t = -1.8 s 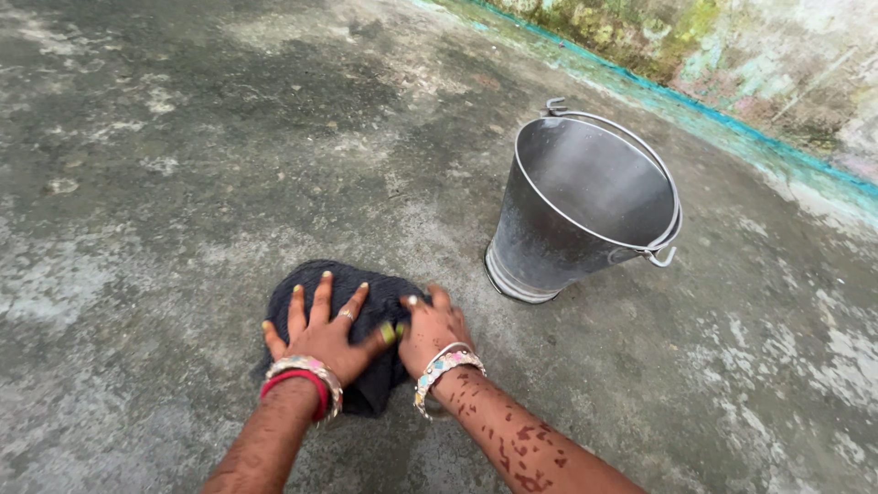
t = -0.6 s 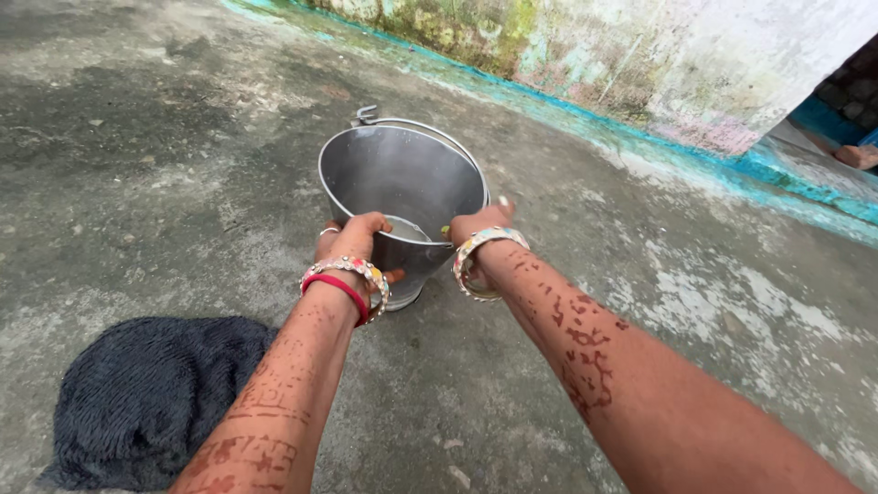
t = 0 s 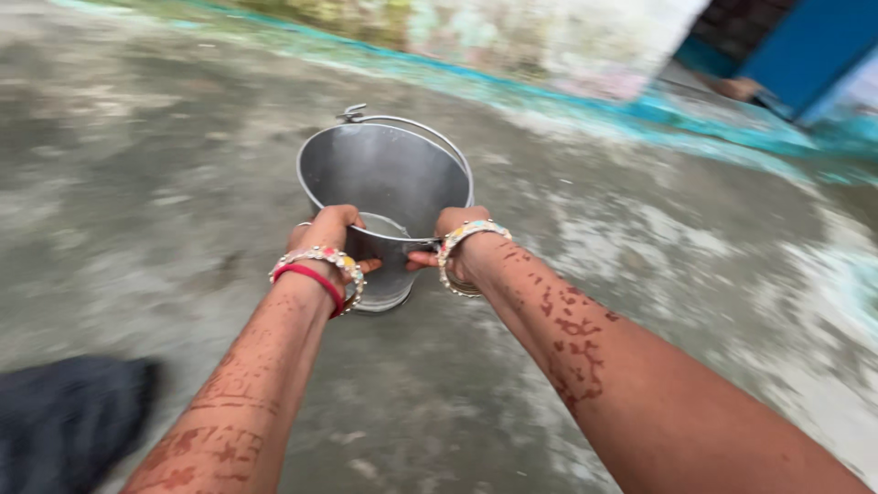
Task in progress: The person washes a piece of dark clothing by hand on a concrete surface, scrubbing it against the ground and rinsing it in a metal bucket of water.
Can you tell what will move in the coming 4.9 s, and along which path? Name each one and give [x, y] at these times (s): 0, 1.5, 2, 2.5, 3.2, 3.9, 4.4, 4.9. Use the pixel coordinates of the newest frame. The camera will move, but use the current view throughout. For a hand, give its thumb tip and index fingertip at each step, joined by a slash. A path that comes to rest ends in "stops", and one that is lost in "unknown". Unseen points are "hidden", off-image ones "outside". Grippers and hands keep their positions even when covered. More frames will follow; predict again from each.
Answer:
metal bucket: [384, 209] [825, 353] [788, 323] [788, 323] [788, 323] hidden hidden hidden
dark gray cloth: [69, 428] [69, 428] [69, 428] [69, 428] [131, 374] [321, 213] [313, 257] [316, 250]
left hand: [354, 218]/[353, 221] [684, 277]/[648, 270] [411, 237]/[380, 224] outside [61, 337]/[66, 389] [250, 204]/[221, 233] [216, 351]/[165, 333] [310, 255]/[277, 240]
right hand: [425, 227]/[421, 243] [749, 286]/[799, 278] [462, 242]/[474, 221] [145, 344]/[188, 299] [59, 337]/[160, 305] [344, 173]/[391, 170] [262, 233]/[259, 204] [307, 254]/[289, 197]

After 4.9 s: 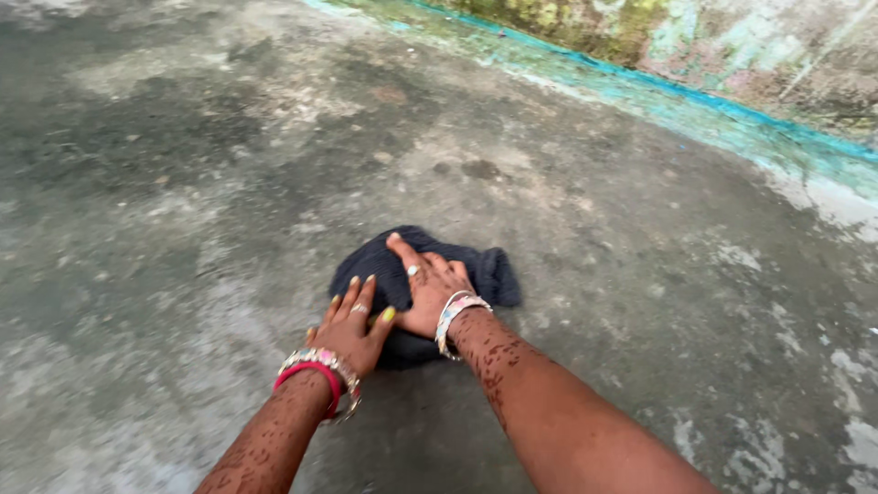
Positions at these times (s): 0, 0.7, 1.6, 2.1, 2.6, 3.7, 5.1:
dark gray cloth: [414, 295] [403, 306] [401, 265] [401, 206] [419, 174] [448, 241] [414, 279]
left hand: [392, 315]/[368, 280] [378, 365]/[357, 318] [378, 287]/[351, 241] [382, 260]/[370, 218] [397, 249]/[393, 204] [388, 265]/[401, 231] [364, 266]/[347, 242]
right hand: [386, 317]/[391, 238] [378, 356]/[397, 277] [387, 277]/[393, 220] [391, 202]/[399, 153] [419, 166]/[422, 123] [431, 269]/[420, 233] [406, 298]/[376, 264]

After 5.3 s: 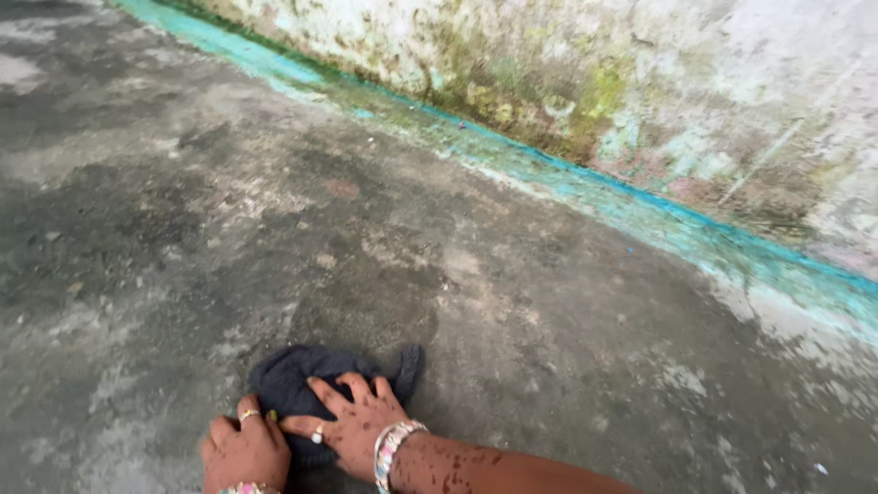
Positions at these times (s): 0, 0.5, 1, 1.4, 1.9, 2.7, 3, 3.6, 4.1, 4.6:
dark gray cloth: [327, 395] [318, 390] [262, 362] [121, 410] [254, 334] [416, 348] [418, 376] [448, 383] [442, 396] [452, 397]
left hand: [271, 418]/[254, 399] [270, 418]/[271, 369] [195, 407]/[207, 360] [32, 487]/[12, 460] [262, 368]/[225, 341] [405, 398]/[399, 354] [407, 434]/[405, 387] [430, 431]/[422, 391] [426, 428]/[425, 380] [432, 395]/[432, 368]
right hand: [335, 446]/[283, 427] [325, 418]/[282, 404] [255, 379]/[220, 367] [120, 444]/[42, 424] [298, 347]/[238, 329] [447, 385]/[405, 350] [455, 418]/[410, 380] [477, 432]/[433, 388] [448, 464]/[440, 389] [455, 447]/[452, 379]

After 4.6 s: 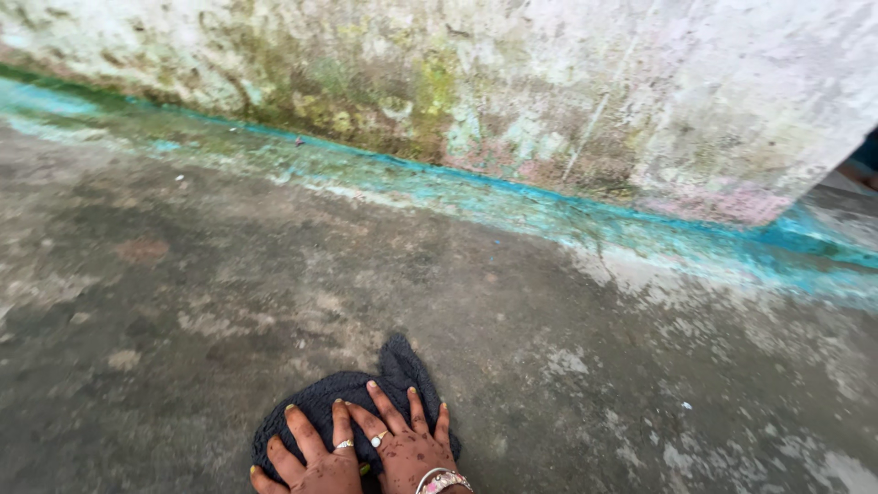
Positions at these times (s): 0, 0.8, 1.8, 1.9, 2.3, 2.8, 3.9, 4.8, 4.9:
dark gray cloth: [354, 423] [340, 371] [353, 337] [353, 333] [349, 317] [341, 360] [322, 466] [383, 364] [387, 346]
left hand: [334, 426]/[330, 397] [333, 417]/[329, 354] [355, 379]/[341, 317] [358, 375]/[343, 313] [338, 346]/[342, 307] [325, 397]/[332, 356] outside/[310, 452] [379, 399]/[377, 350] [384, 386]/[381, 339]
right hand: [362, 476]/[350, 404] [360, 420]/[340, 357] [373, 377]/[354, 326] [372, 373]/[358, 321] [374, 358]/[354, 310] [365, 407]/[348, 353] outside/[324, 454] [409, 410]/[395, 347] [413, 394]/[397, 335]

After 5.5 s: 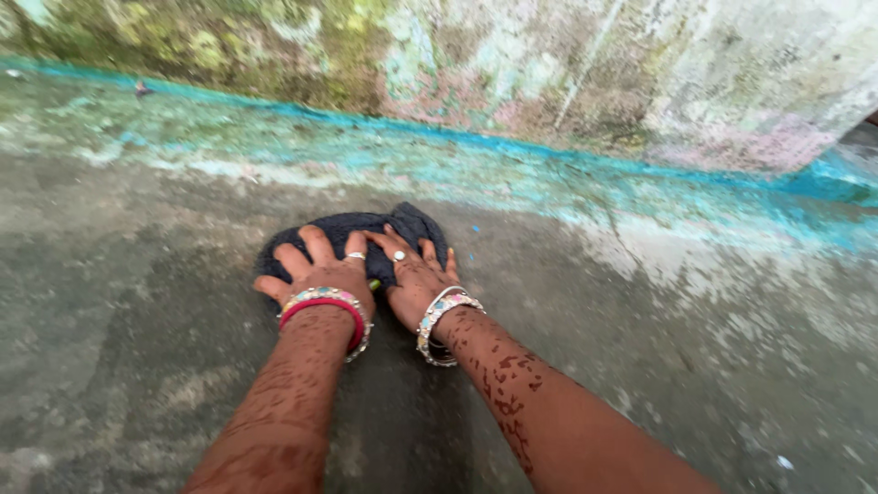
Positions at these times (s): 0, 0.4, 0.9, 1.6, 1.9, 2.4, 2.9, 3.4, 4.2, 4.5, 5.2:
dark gray cloth: [357, 250] [371, 243] [408, 344] [333, 429] [303, 422] [173, 343] [170, 314] [187, 376] [341, 437] [355, 417] [415, 281]
left hand: [358, 291]/[352, 234] [362, 278]/[374, 236] [388, 393]/[405, 342] outside/[314, 448] outside/[264, 435] [121, 420]/[122, 355] [88, 383]/[111, 318] [159, 444]/[170, 399] outside/[339, 435] [361, 484]/[354, 420] [398, 321]/[393, 273]
right hand: [388, 291]/[366, 234] [396, 296]/[386, 238] [428, 418]/[421, 339] outside/[332, 432] outside/[272, 425] [169, 416]/[127, 338] [160, 372]/[125, 299] [207, 464]/[162, 379] outside/[349, 426] [406, 490]/[369, 402] [430, 328]/[431, 267]

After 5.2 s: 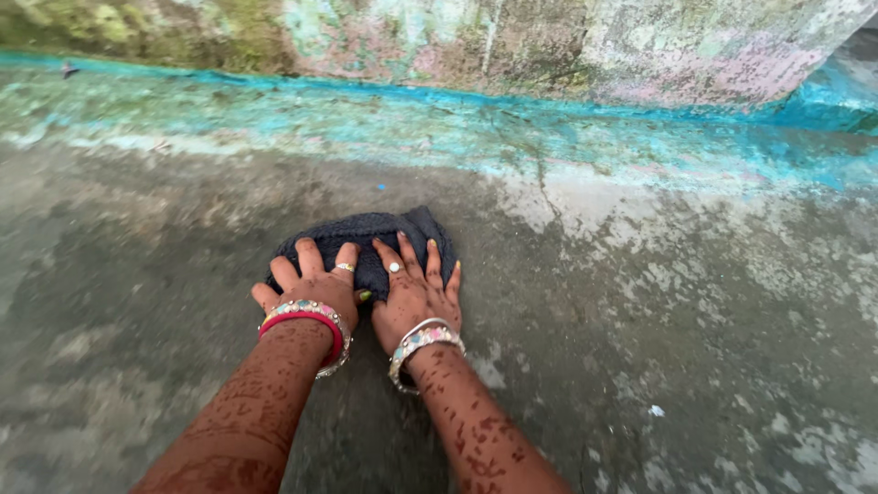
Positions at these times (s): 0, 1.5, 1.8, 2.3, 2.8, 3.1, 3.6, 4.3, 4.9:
dark gray cloth: [365, 255] [417, 200] [399, 189] [384, 206] [383, 298] [357, 324] [196, 345] [186, 376] outside
left hand: [349, 295]/[347, 248] [389, 240]/[386, 208] [368, 226]/[361, 188] [353, 255]/[351, 216] [353, 358]/[357, 310] [315, 389]/[322, 336] [189, 436]/[160, 390] [156, 421]/[163, 397] outside
right hand: [378, 302]/[379, 241] [419, 243]/[418, 189] [401, 228]/[392, 177] [376, 251]/[380, 194] [393, 368]/[382, 290] [353, 406]/[350, 315] [208, 413]/[157, 353] [173, 487]/[139, 381] outside

